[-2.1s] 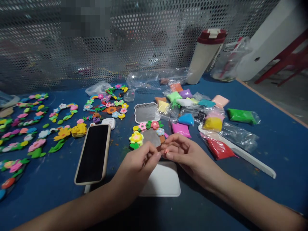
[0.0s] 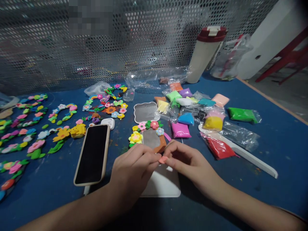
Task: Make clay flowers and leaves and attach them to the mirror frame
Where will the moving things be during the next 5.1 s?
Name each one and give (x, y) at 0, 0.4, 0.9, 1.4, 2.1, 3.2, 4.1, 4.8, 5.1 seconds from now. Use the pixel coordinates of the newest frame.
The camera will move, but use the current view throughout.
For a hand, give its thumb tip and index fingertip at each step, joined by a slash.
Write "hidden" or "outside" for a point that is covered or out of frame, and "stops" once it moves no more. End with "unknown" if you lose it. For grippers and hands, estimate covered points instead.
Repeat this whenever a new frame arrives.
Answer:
small salmon-pink clay piece: (163, 160) (166, 157) (168, 161) (170, 166) (163, 161) hidden hidden (170, 158) (164, 166)
left hand: (158, 158)/(160, 162) (163, 163)/(170, 161) (164, 167)/(174, 168) (175, 178)/(167, 166) (165, 162)/(156, 171) (167, 159)/(158, 163) (170, 170)/(171, 171) (164, 163)/(164, 155) (174, 183)/(160, 176)
right hand: (163, 157)/(166, 162) (166, 157)/(168, 156) (176, 157)/(167, 156) (168, 170)/(177, 179) (165, 160)/(162, 168) (169, 164)/(158, 157) (181, 157)/(172, 155) (175, 156)/(167, 159) (168, 165)/(169, 177)

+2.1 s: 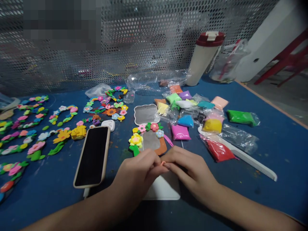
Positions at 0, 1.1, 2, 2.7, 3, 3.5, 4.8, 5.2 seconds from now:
small salmon-pink clay piece: (163, 164) hidden hidden (170, 160) (164, 168) hidden (175, 177) (180, 166)
left hand: (166, 164)/(157, 173) (167, 161)/(158, 165) (170, 173)/(171, 174) (164, 165)/(164, 157) (174, 186)/(160, 178) (177, 191)/(154, 191) (169, 172)/(167, 182) (168, 174)/(157, 183)
right hand: (165, 162)/(162, 170) (169, 167)/(159, 159) (181, 159)/(172, 158) (175, 159)/(168, 162) (168, 167)/(169, 179) (165, 185)/(169, 196) (179, 172)/(163, 174) (168, 173)/(184, 176)

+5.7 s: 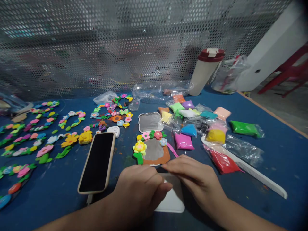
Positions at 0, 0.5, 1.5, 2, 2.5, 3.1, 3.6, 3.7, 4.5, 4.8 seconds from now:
small salmon-pink clay piece: (179, 174) (174, 173) (170, 180) (169, 178) (167, 175) (164, 173) (172, 180) (174, 180) (183, 163) (180, 163)
left hand: (169, 184)/(159, 192) (168, 184)/(160, 193) (168, 197)/(165, 196) (172, 188)/(163, 191) (170, 173)/(168, 194) (167, 172)/(172, 173) (173, 185)/(174, 196) (172, 181)/(172, 200) (166, 174)/(173, 171) (164, 177)/(170, 172)
right hand: (173, 173)/(164, 172) (169, 173)/(174, 178) (172, 178)/(171, 183) (167, 184)/(170, 192) (172, 183)/(159, 162) (173, 175)/(161, 168) (176, 183)/(174, 181) (175, 182)/(171, 176) (180, 163)/(181, 169) (178, 161)/(183, 169)

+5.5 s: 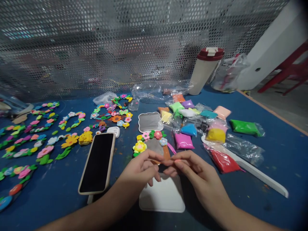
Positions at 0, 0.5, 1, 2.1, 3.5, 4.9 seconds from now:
white rectangular work board: (162, 194) (162, 194) (162, 194) (162, 194) (167, 186) (168, 183)
left hand: (161, 169)/(162, 162) (160, 168)/(160, 164) (170, 176)/(167, 181) (163, 174)/(168, 192) (171, 210)/(174, 179) (163, 163)/(164, 163)
right hand: (175, 161)/(170, 161) (171, 167)/(169, 168) (170, 172)/(179, 189) (172, 179)/(160, 166) (174, 167)/(172, 166) (176, 160)/(163, 170)

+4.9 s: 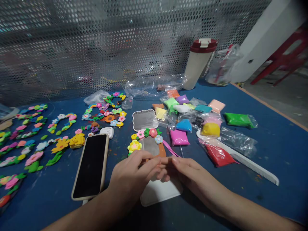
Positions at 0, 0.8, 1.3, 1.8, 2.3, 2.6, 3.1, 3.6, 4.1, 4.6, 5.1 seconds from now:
bag of bright yellow clay: (211, 129) (211, 129) (211, 129) (211, 129) (236, 117) (212, 133) stops
small clear bag of green clay: (172, 110) (172, 110) (172, 110) (172, 110) (172, 110) (172, 110) (171, 103) (163, 125) (158, 124) (160, 109) (163, 113)
left hand: (157, 163)/(159, 162) (165, 192)/(172, 191) (159, 185)/(165, 184) (162, 186)/(166, 191) (163, 188)/(166, 187) (162, 188)/(166, 188) (161, 189)/(168, 187) (160, 118)/(160, 121) (154, 119)/(157, 119) (143, 110)/(149, 113) (160, 122)/(156, 116)
right hand: (170, 159)/(157, 171) (179, 143)/(175, 161) (179, 147)/(177, 162) (243, 109)/(244, 104) (244, 107)/(241, 99) (206, 111)/(201, 105) (176, 100)/(179, 101) (166, 123)/(175, 113) (161, 115)/(170, 128) (162, 110)/(157, 104) (160, 115)/(164, 124)

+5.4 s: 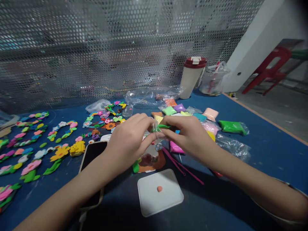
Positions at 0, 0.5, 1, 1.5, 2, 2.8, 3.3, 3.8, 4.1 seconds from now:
small clear bag of green clay: (161, 128) (182, 108) (190, 130) hidden hidden (194, 133) stops
small green clay piece: hidden (137, 114) (147, 128) (156, 127) (154, 138) (151, 161) (155, 169) (159, 173) (163, 192)
left hand: (161, 133)/(155, 131) (142, 113)/(146, 111) (151, 120)/(154, 127) (159, 133)/(159, 133) (158, 129)/(160, 126) (157, 165)/(161, 158) (163, 177)/(158, 179) (166, 176)/(158, 185) (178, 198)/(170, 205)
right hand: (159, 130)/(167, 137) (175, 108)/(174, 112) (188, 123)/(182, 122) (169, 133)/(162, 128) (173, 134)/(169, 136) (155, 187)/(151, 188) (157, 192)/(157, 185) (163, 183)/(161, 180) (170, 198)/(167, 200)

